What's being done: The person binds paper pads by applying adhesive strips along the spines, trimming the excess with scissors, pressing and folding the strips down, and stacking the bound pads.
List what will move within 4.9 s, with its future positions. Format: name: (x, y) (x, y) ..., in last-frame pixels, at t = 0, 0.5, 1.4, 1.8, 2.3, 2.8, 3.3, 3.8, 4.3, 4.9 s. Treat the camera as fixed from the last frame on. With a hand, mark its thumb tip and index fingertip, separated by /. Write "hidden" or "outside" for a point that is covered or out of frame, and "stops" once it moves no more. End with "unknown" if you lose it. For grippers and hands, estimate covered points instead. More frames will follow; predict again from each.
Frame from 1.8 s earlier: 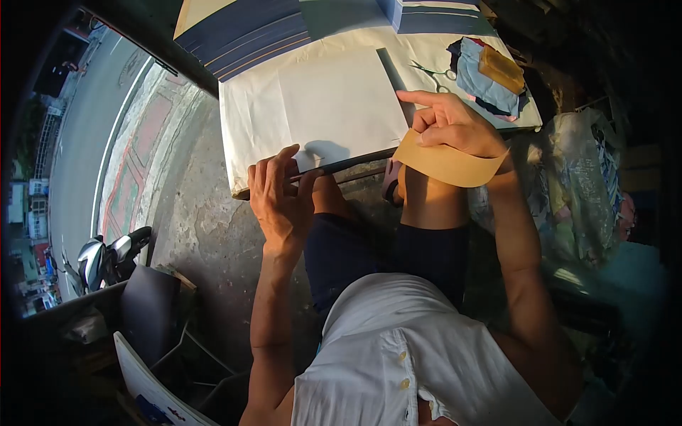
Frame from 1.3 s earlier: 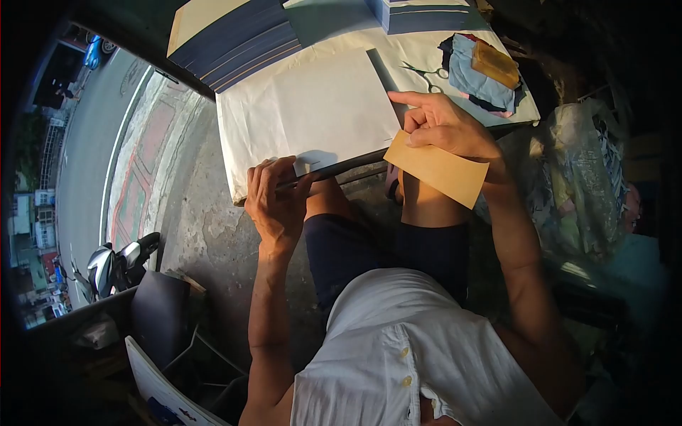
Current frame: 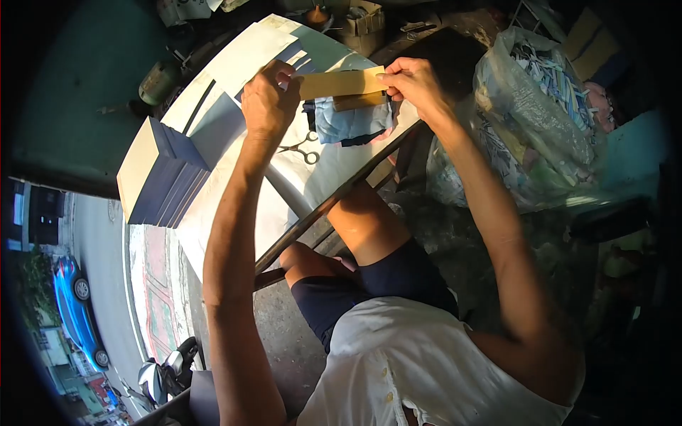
brown adhesive paper strip: (341, 82) (359, 84) (416, 86) (378, 45) (345, 78) (355, 81) (414, 95) (431, 92) (347, 216) (269, 262)
left hand: (303, 82)/(300, 79) (400, 126)/(366, 77) (389, 122)/(360, 74) (403, 51)/(392, 50) (333, 66)/(275, 65) (402, 133)/(371, 63) (391, 128)/(356, 66) (341, 120)/(316, 93) (267, 235)/(233, 171) (237, 283)/(241, 284)
right hand: (377, 76)/(380, 77) (386, 83)/(387, 86) (468, 94)/(471, 98) (447, 77)/(456, 43) (386, 93)/(390, 92) (393, 97)/(399, 94) (458, 114)/(462, 116) (487, 112)/(486, 108) (414, 201)/(406, 193) (301, 233)/(312, 232)

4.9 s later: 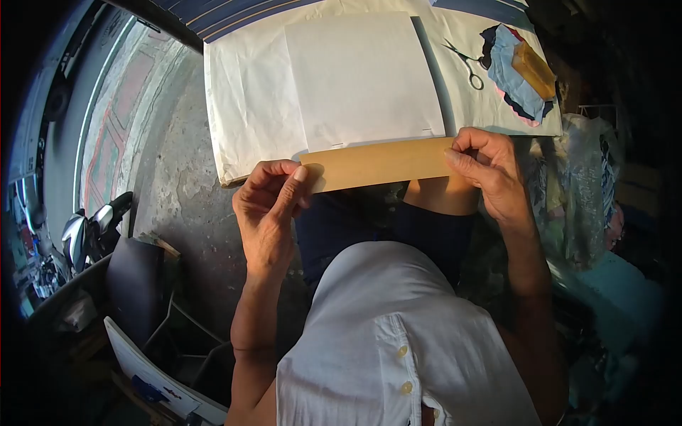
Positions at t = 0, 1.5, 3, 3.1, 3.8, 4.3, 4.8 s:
white paper pad with cardboard back: (362, 80) (362, 80) (362, 80) (362, 80) (362, 80) (362, 80) (375, 112)
brown adhesive paper strip: (378, 164) (384, 155) (379, 153) (382, 153) (393, 155) (384, 146) (404, 154)
left hand: (300, 168)/(300, 170) (306, 153)/(307, 168) (314, 146)/(309, 171) (318, 151)/(310, 173) (380, 214)/(395, 140) (301, 97)/(279, 40) (370, 44)/outside
right hand: (446, 156)/(456, 163) (440, 135)/(448, 153) (442, 139)/(456, 150) (444, 141)/(458, 148) (421, 176)/(417, 138) (464, 186)/(497, 148) (425, 186)/(422, 151)

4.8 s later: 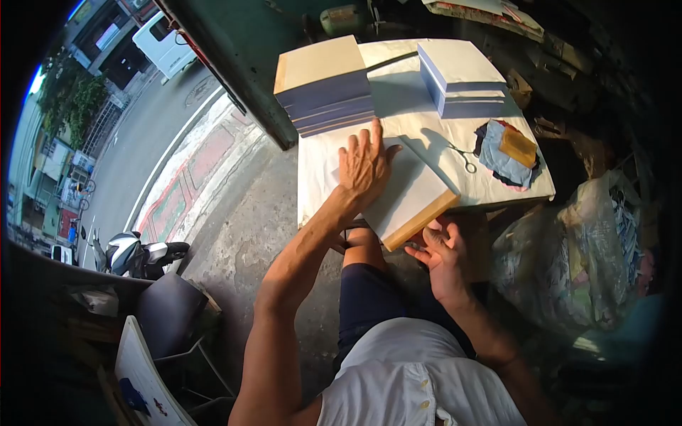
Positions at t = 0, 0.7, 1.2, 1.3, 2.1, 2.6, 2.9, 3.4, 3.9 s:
white paper pad with cardboard back: (403, 194) (415, 209) (417, 123) (403, 156) (404, 177) (402, 176) (403, 175) (404, 169) (404, 166)
brown adhesive paper strip: (421, 220) (457, 186) (418, 138) (411, 191) (412, 221) (413, 218) (411, 212) (410, 205) (415, 207)
left hand: (398, 149)/(374, 120) (449, 171)/(454, 138) (361, 128)/(366, 100) (369, 188)/(383, 175) (384, 216)/(387, 200) (392, 216)/(389, 189) (380, 215)/(381, 187) (370, 206)/(381, 184) (406, 208)/(393, 175)
right hand: (426, 228)/(430, 215) (462, 219)/(482, 195) (467, 130)/(459, 96) (458, 180)/(442, 167) (446, 209)/(438, 191) (436, 211)/(433, 183) (436, 210)/(437, 175) (442, 203)/(447, 159) (447, 204)/(453, 155)

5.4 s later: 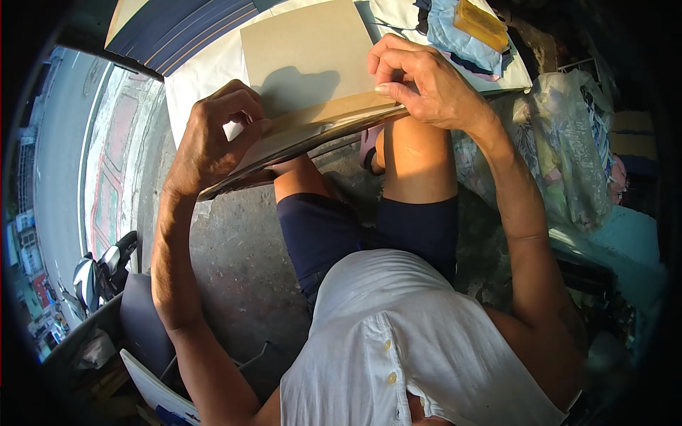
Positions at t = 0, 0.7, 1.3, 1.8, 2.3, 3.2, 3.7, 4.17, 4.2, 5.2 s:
white paper pad with cardboard back: (309, 62) (311, 67) (311, 67) (311, 67) (305, 68) (282, 66) (296, 72) (274, 88) (273, 88) hidden
brown adhesive paper strip: (325, 111) (322, 115) (322, 115) (322, 115) (314, 118) (276, 138) (305, 128) (278, 149) (272, 149) (85, 89)
left hand: (264, 124)/(257, 123) (339, 169)/(345, 132) (251, 156)/(240, 132) (341, 138)/(347, 113) (257, 143)/(259, 138) (230, 122)/(256, 91) (227, 129)/(254, 96) (274, 170)/(244, 119) (257, 171)/(216, 118) unknown
right hand: (387, 89)/(393, 83) (377, 147)/(357, 118) (390, 131)/(388, 75) (394, 118)/(381, 84) (388, 103)/(390, 88) (285, 125)/(252, 107) (380, 122)/(382, 93) (358, 131)/(347, 121) (357, 130)/(346, 121) unknown

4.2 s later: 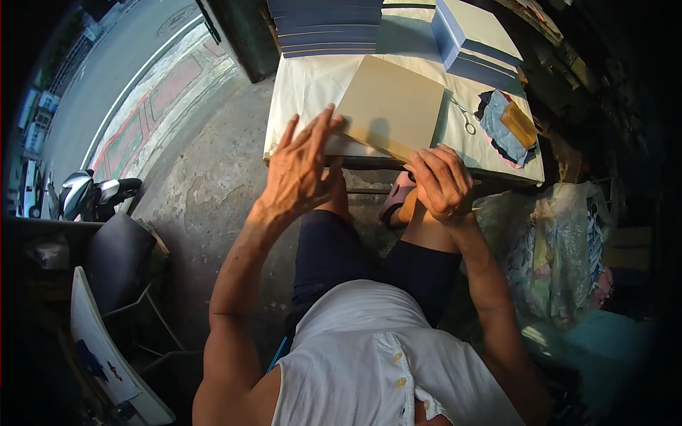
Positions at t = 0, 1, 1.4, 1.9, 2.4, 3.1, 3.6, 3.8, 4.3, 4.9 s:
white paper pad with cardboard back: (389, 108) outside outside outside outside outside outside stops
brown adhesive paper strip: (378, 142) (297, 11) outside outside outside outside stops
white paper pad with blue edges: (482, 30) (482, 30) (482, 30) (482, 30) (482, 30) (482, 30) (482, 30) (536, 40) (523, 49) (504, 46)

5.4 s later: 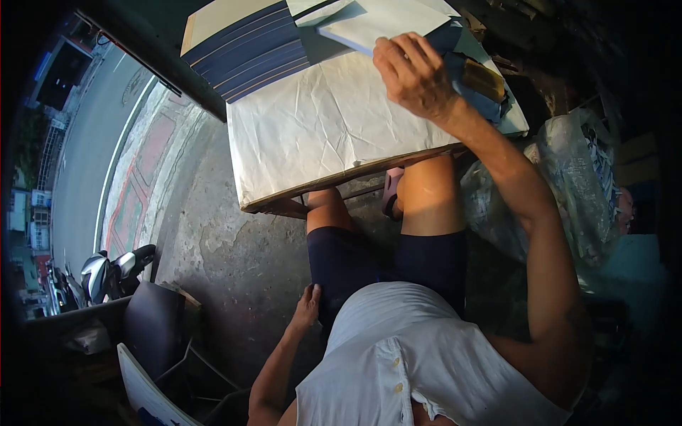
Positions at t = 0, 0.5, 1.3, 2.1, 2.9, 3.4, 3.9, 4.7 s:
white paper pad with blue edges: (384, 23) (344, 112) (371, 121) (326, 109) (345, 130) (351, 121) (352, 120) (389, 102)
brown adhesive paper strip: hidden hidden hidden hidden (427, 220) (468, 175) (450, 173) (476, 165)
left hand: (319, 285)/(314, 283) (328, 255)/(315, 230) (363, 119)/(354, 96) (325, 114)/(308, 80) (309, 153)/(280, 120) (329, 178)/(311, 140) (331, 180)/(313, 142) (480, 163)/(477, 159)
right hand: (382, 58)/(384, 50) (365, 132)/(367, 118) (423, 135)/(423, 120) (365, 144)/(359, 133) (408, 176)/(400, 134) (421, 140)/(394, 102) (411, 140)/(390, 105) (501, 159)/(498, 145)

